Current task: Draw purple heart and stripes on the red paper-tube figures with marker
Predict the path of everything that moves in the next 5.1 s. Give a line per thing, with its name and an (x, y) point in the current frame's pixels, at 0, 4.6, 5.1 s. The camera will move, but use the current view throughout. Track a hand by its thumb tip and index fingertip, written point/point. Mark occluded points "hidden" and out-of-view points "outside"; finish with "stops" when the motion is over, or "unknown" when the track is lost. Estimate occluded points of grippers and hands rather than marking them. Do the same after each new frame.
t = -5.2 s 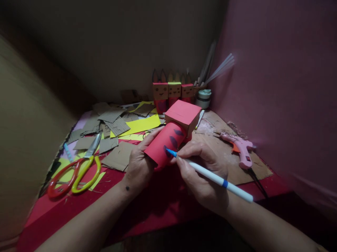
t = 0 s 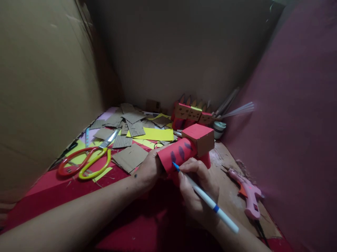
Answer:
red paper-tube animal figure with box head: (186, 148) (181, 139) (178, 137)
white marker with blue tip: (205, 197) (219, 190) (200, 179)
left hand: (176, 149)/(177, 157) (176, 147)/(171, 153) (178, 152)/(169, 158)
right hand: (181, 173)/(181, 174) (198, 166)/(196, 163) (179, 167)/(190, 157)

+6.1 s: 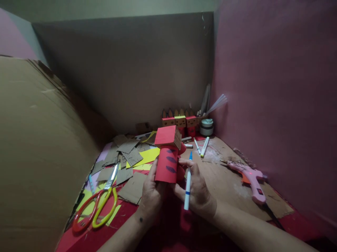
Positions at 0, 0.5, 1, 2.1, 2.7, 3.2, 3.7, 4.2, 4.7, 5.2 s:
red paper-tube animal figure with box head: (168, 154) (168, 155) (173, 152) (177, 160) (175, 163) (177, 164) stops
white marker with blue tip: (189, 181) (188, 181) (200, 175) (215, 150) (238, 151) (221, 191) (226, 192) (223, 191) stops
left hand: (169, 170)/(165, 157) (170, 173)/(164, 156) (177, 181)/(161, 154) (158, 167)/(141, 140) (174, 177)/(156, 149) (175, 181)/(157, 153) stops
right hand: (174, 181)/(179, 163) (174, 181)/(179, 163) (189, 158)/(186, 157) (196, 148)/(196, 146) (218, 142)/(219, 138) (195, 175)/(197, 176) (198, 172)/(201, 178) (196, 171)/(198, 176) (196, 169)/(198, 174) (196, 170)/(198, 177)

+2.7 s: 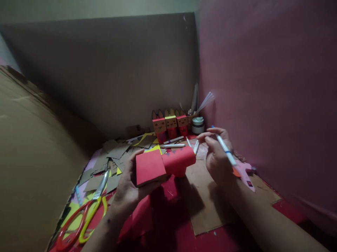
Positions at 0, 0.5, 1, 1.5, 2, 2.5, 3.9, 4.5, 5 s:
white marker with blue tip: (224, 147) (208, 189) (213, 189) (211, 188) stops
left hand: (163, 179)/(144, 152) (165, 184)/(145, 156) (164, 183)/(146, 157) (164, 183)/(147, 156) (166, 185)/(147, 156) (165, 185)/(147, 157) (166, 185)/(149, 157) (167, 184)/(149, 156) (169, 183)/(150, 157)
right hand: (205, 139)/(207, 135) (183, 175)/(184, 176) (186, 171)/(188, 177) (185, 170)/(186, 176) (185, 169)/(186, 174) (185, 170)/(186, 177) (186, 169)/(187, 174) stops

